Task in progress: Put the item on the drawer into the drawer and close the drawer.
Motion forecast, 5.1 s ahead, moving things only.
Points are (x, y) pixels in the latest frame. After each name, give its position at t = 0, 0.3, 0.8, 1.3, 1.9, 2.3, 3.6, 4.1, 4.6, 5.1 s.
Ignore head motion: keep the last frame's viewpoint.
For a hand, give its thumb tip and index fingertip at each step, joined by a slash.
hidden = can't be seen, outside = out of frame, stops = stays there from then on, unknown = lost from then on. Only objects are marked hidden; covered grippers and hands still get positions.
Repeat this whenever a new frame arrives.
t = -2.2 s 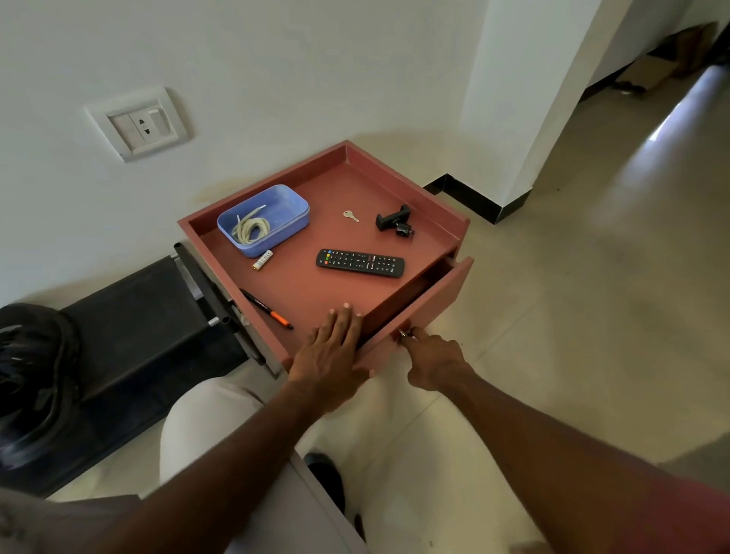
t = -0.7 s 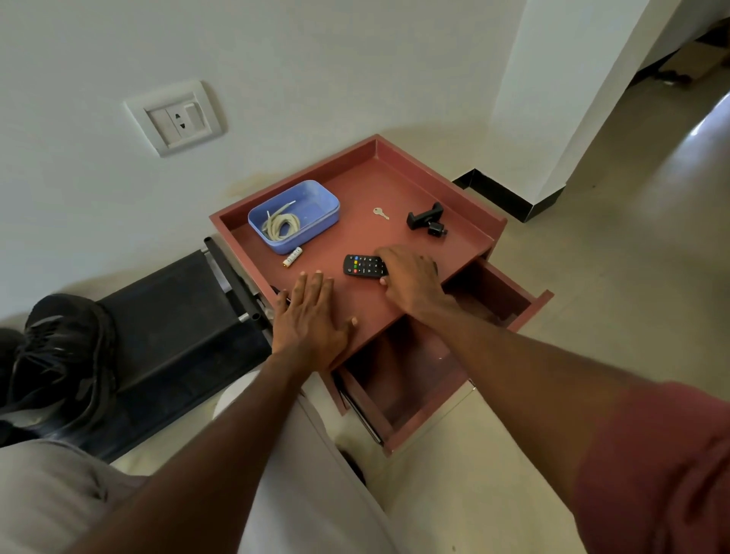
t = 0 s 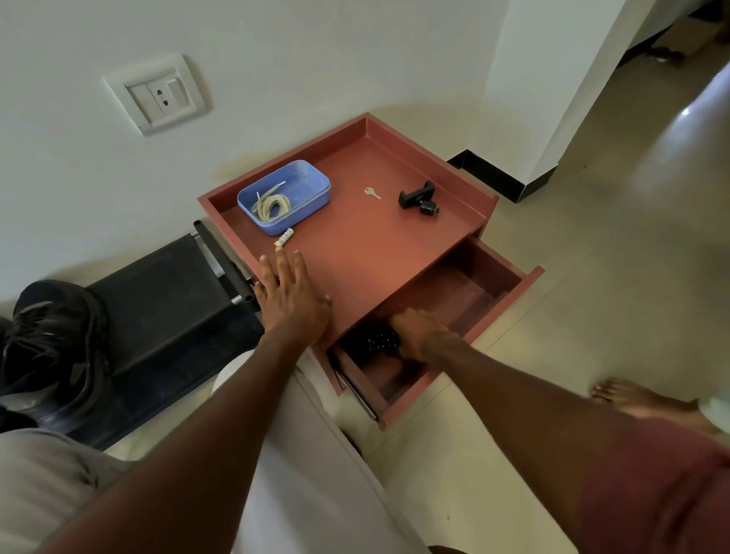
black and orange pen: (286, 284) (286, 284) (286, 284) (297, 277) (430, 310) (416, 307) (428, 314) stops
black phone holder clamp: (419, 199) (419, 199) (419, 199) (419, 199) (419, 199) (419, 199) (416, 221) (435, 292) (428, 295) (430, 287)
left hand: (324, 294)/(292, 251) (324, 294)/(295, 253) (290, 259)/(253, 251) (276, 262)/(245, 253) (345, 283)/(329, 269) (344, 286)/(329, 270) (356, 287)/(343, 259) (355, 287)/(343, 259) (354, 287)/(342, 259) (303, 253)/(262, 242)
right hand: (397, 349)/(394, 336) (394, 347)/(387, 337) (336, 284)/(336, 285) (308, 279)/(309, 279) (456, 307)/(452, 305) (429, 308)/(432, 298) (426, 231)/(414, 221) (449, 303)/(437, 294) (434, 301)/(438, 295) (355, 253)/(339, 242)

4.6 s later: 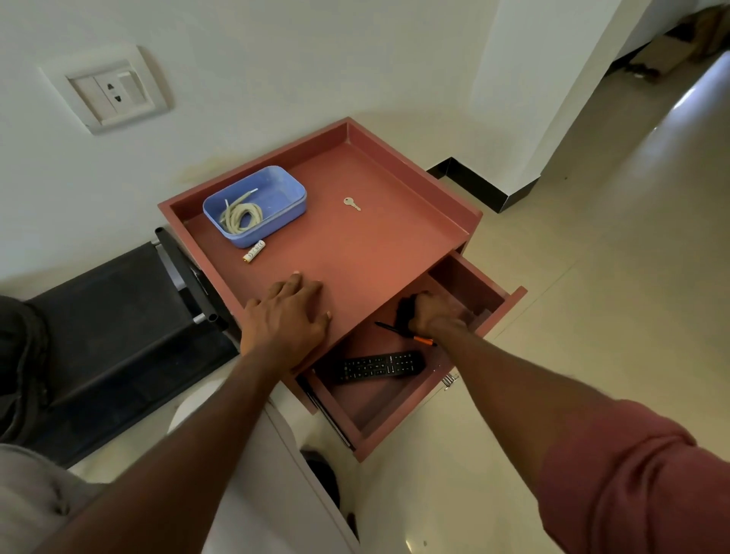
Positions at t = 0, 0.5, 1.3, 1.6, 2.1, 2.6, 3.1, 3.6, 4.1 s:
small white battery: (254, 251) (254, 251) (299, 273) (393, 295) (412, 310) (427, 322) (441, 334) stops
small silver key: (351, 203) (351, 203) (351, 203) (351, 203) (351, 203) (351, 203) (351, 203) (358, 225) (372, 238)
left hand: (328, 309)/(316, 277) (273, 272)/(227, 257) (272, 273)/(241, 260) (318, 291)/(302, 267) (377, 305)/(356, 269) (375, 304)/(356, 270) (353, 288)/(344, 265) stops
right hand: (414, 320)/(418, 313) (330, 271)/(313, 258) (307, 279)/(303, 275) (404, 304)/(398, 299) (429, 326)/(433, 317) (445, 298)/(450, 299) (366, 217)/(366, 209) (365, 231)/(362, 231) (378, 234)/(433, 233)

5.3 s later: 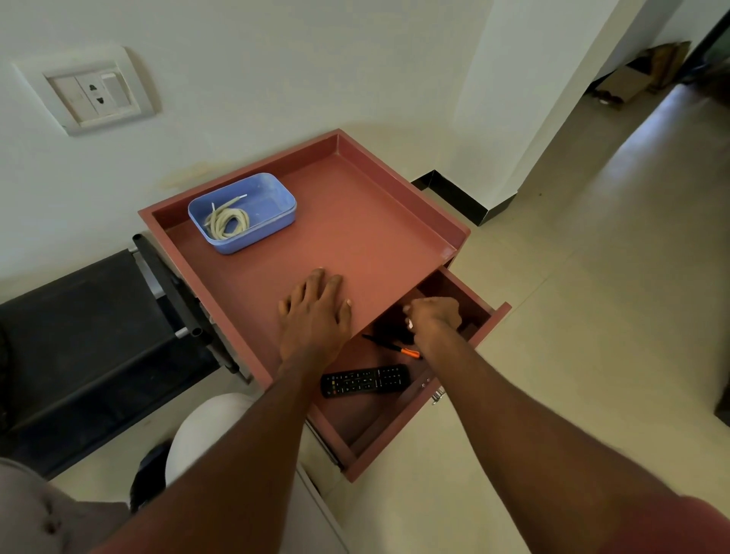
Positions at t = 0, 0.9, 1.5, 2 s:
red wooden drawer: (401, 363) (410, 381) (391, 344) (381, 353)
left hand: (345, 302)/(334, 279) (416, 378)/(367, 309) (346, 366)/(317, 307) (344, 357)/(319, 313)
right hand: (416, 308)/(416, 310) (421, 399)/(406, 314) (380, 344)/(376, 293) (371, 339)/(365, 301)

